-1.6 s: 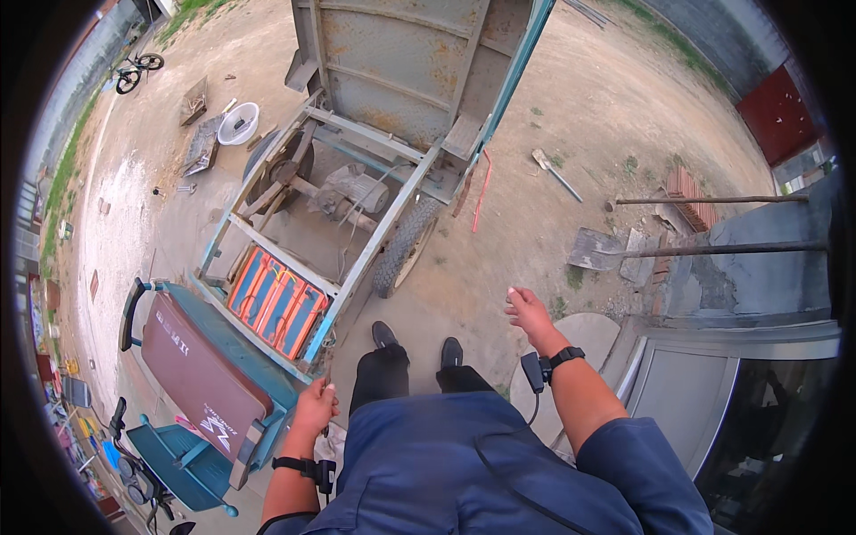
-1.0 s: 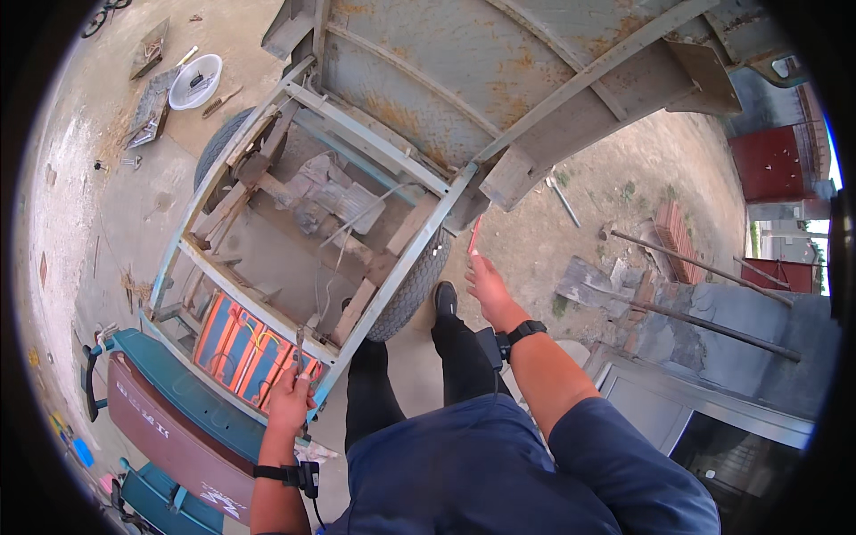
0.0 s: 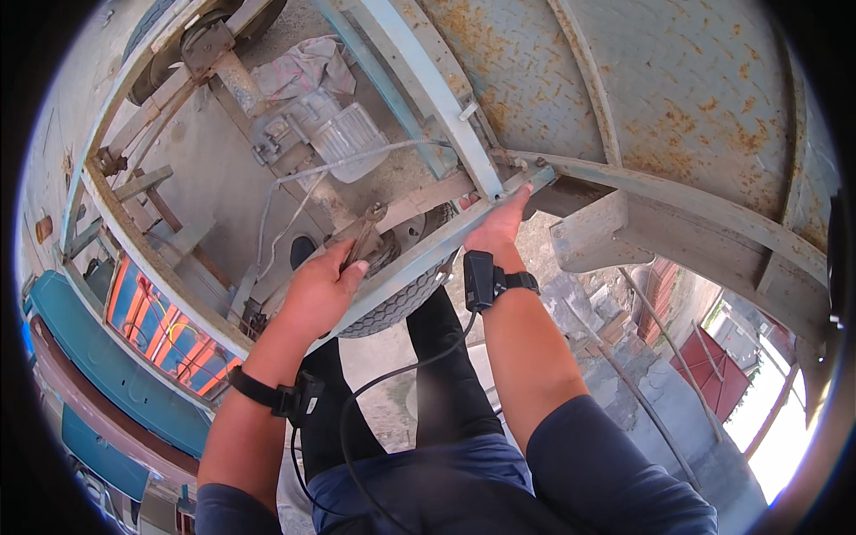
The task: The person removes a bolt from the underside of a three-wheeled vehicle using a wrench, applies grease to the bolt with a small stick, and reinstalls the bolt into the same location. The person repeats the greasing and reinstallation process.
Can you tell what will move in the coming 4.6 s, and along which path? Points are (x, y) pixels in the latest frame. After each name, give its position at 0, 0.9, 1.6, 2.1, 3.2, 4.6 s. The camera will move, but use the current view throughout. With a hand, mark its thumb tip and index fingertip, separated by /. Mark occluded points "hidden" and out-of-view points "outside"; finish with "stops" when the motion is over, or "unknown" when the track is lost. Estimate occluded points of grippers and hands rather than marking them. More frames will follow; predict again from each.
rusty metal wrench: (360, 241) (453, 193) (462, 185) (466, 182) (436, 185) (439, 195)
left hand: (362, 265)/(356, 245) (452, 206)/(443, 211) (462, 202)/(458, 204) (465, 201)/(456, 204) (425, 198)/(428, 185) (437, 211)/(429, 212)

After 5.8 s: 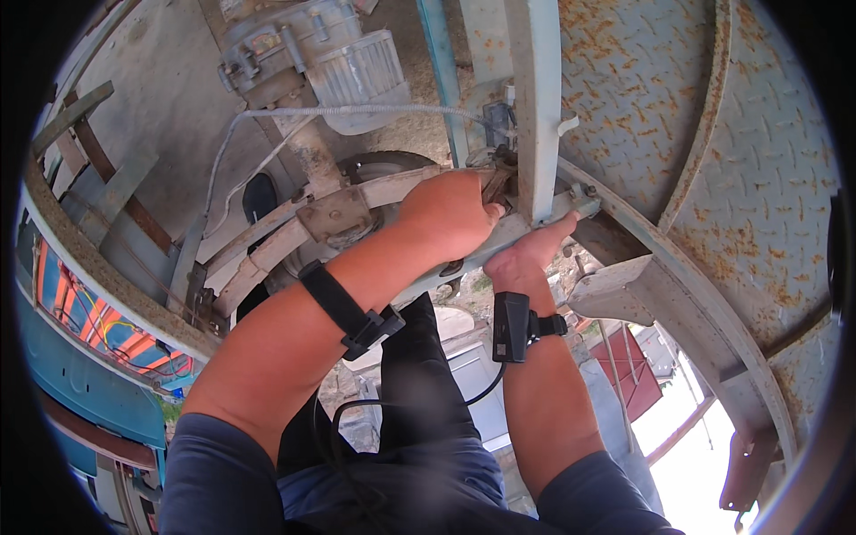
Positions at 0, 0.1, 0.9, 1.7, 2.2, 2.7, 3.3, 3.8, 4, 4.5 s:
rusty metal wrench: (491, 189) (487, 187) (482, 189) (501, 188) (468, 166) (458, 180) (492, 188) (472, 163) (464, 160) (462, 155)
left hand: (501, 212)/(474, 208) (490, 207)/(469, 200) (485, 213)/(460, 212) (509, 213)/(471, 219) (457, 179)/(446, 170) (450, 203)/(433, 192) (500, 215)/(466, 212) (459, 175)/(450, 162) (451, 170)/(446, 157) (445, 165)/(439, 155)

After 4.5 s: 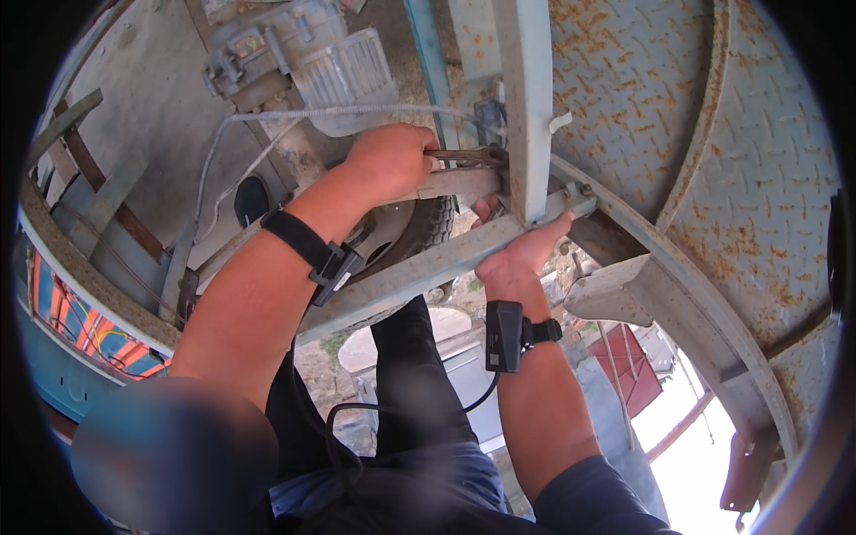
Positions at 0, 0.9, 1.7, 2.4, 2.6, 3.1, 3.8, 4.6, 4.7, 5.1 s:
rusty metal wrench: (452, 155) (484, 191) (451, 165) (475, 195) (484, 193) (489, 189) (442, 177) (484, 193) (478, 192) (448, 166)
left hand: (435, 165)/(429, 155) (491, 220)/(459, 213) (431, 178)/(424, 168) (478, 220)/(452, 216) (487, 220)/(459, 217) (494, 216)/(464, 207) (425, 193)/(415, 184) (488, 222)/(459, 214) (479, 219)/(454, 209) (431, 181)/(424, 171)

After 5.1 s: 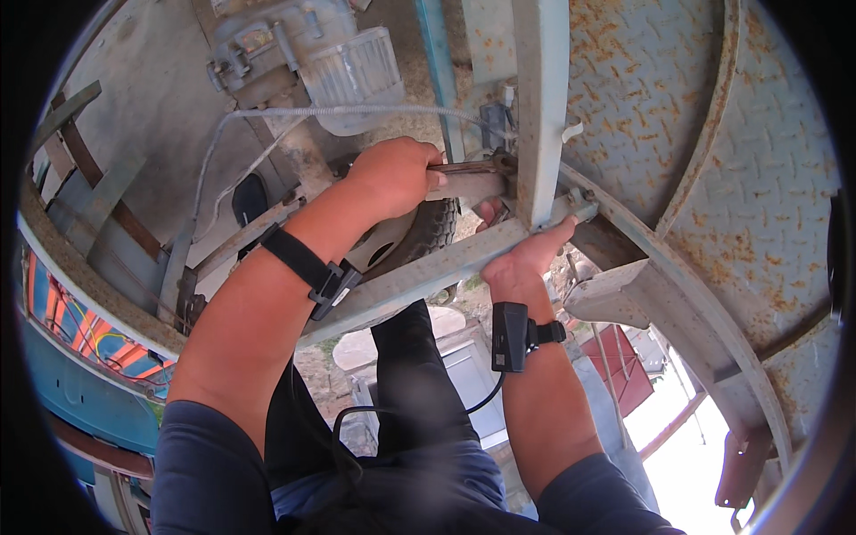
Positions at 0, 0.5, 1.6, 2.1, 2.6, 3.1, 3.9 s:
rusty metal wrench: (455, 169) (466, 196) (455, 167) (373, 168) (398, 174) (455, 196) (495, 203)
left hand: (437, 183)/(430, 172) (465, 222)/(441, 216) (429, 178)/(432, 166) (347, 184)/(350, 169) (370, 205)/(368, 192) (451, 221)/(434, 217) (500, 233)/(471, 226)
right hand: (573, 220)/(520, 193) (571, 217)/(521, 189) (573, 219)/(520, 192) (562, 212)/(507, 193) (556, 212)/(499, 194) (561, 212)/(511, 190) (571, 211)/(521, 187)

